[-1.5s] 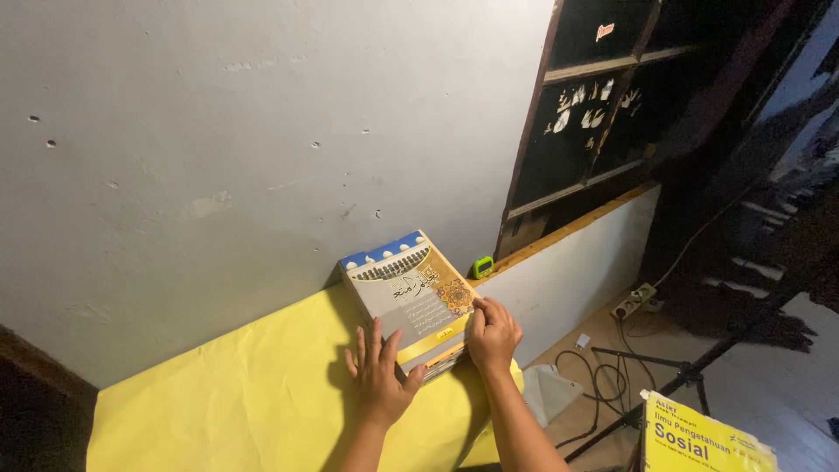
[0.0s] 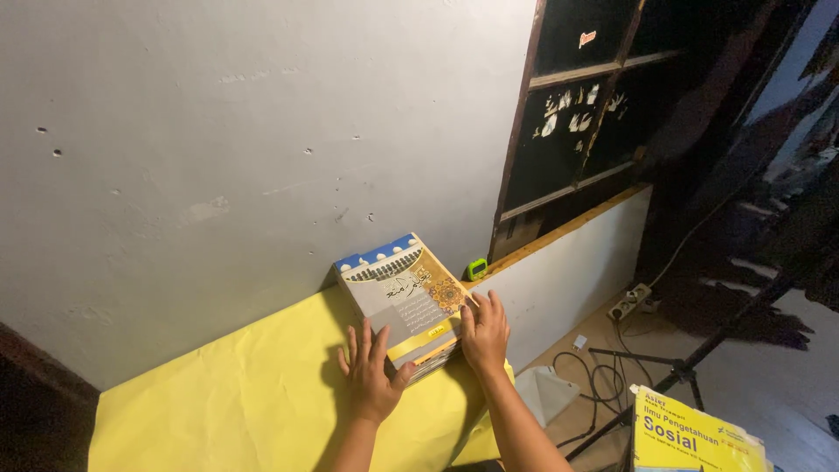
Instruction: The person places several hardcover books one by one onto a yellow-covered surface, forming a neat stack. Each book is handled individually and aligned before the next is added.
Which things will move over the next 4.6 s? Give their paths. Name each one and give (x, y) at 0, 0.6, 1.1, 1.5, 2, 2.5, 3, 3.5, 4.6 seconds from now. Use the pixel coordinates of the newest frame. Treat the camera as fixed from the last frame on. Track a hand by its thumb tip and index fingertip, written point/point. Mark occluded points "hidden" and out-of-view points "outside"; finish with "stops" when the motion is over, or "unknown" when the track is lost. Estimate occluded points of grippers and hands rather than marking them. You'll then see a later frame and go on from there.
yellow Sosial textbook: (699, 448) (699, 448) (699, 448) (699, 448) (699, 448) (699, 448) outside outside (647, 383)
left hand: (412, 364)/(387, 326) (409, 364)/(388, 333) (447, 359)/(437, 334) (495, 374)/(498, 353) (542, 400)/(543, 375) (590, 440)/(591, 409) outside outside/(650, 461) (572, 387)/(580, 365)
right hand: (466, 308)/(473, 294) (488, 312)/(497, 297) (509, 327)/(511, 315) (533, 338)/(531, 327) (574, 358)/(571, 347) (634, 405)/(634, 390) (686, 470)/(712, 456) (690, 470)/(715, 465) (617, 408)/(619, 394)

